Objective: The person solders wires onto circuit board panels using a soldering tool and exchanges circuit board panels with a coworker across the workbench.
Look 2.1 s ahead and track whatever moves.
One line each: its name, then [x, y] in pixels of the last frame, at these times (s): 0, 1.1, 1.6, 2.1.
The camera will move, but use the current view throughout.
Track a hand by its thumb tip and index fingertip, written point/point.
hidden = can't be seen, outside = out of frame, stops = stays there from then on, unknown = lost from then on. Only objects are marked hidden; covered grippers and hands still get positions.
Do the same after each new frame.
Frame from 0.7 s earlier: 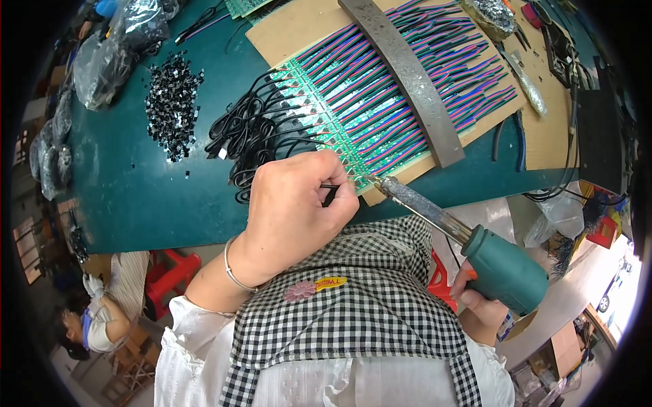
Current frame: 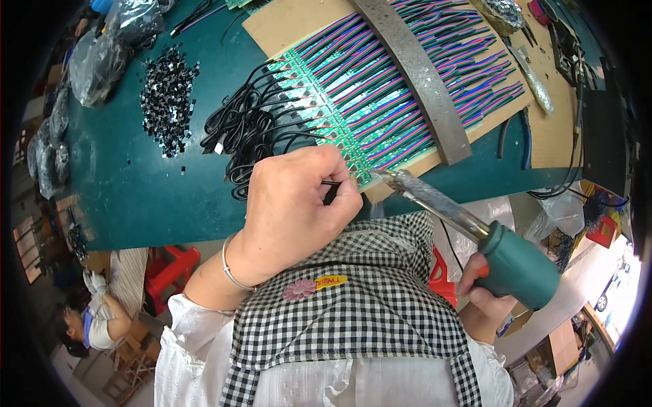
green soldering gun: [493, 249] [484, 248] [499, 245] [500, 238]
right hand: [469, 296]/[476, 253] [466, 293]/[476, 250] [480, 293]/[488, 239] [478, 288]/[488, 235]

